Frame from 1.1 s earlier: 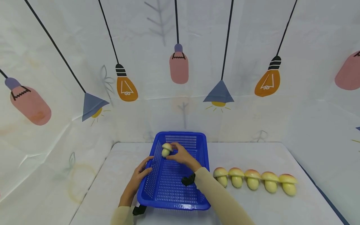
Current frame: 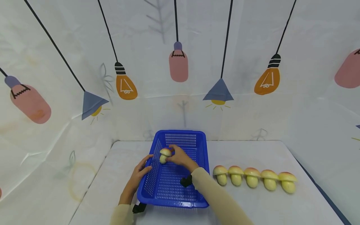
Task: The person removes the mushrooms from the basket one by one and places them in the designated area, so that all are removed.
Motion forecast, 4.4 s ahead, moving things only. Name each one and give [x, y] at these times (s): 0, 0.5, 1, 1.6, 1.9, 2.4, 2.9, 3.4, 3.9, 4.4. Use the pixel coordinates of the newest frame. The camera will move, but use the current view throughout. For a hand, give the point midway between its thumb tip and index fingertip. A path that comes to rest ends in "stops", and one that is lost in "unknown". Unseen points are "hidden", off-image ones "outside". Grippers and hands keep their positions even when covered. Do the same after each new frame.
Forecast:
yellow toy mushroom with reddish cap: [165, 155] [163, 160] [162, 168] [162, 171] [163, 172] [163, 172] [163, 168] [170, 161] [175, 159] [184, 162]
right hand: [167, 155] [164, 160] [161, 166] [160, 169] [160, 169] [160, 171] [162, 166] [169, 159] [175, 157] [185, 160]

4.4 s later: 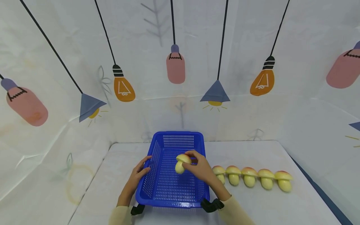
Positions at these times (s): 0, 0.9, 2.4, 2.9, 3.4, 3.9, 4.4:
yellow toy mushroom with reddish cap: [182, 163] [212, 162] [257, 163] [268, 165] [280, 169] [291, 173] [299, 178]
right hand: [184, 161] [216, 159] [264, 161] [275, 163] [287, 167] [298, 172] [305, 174]

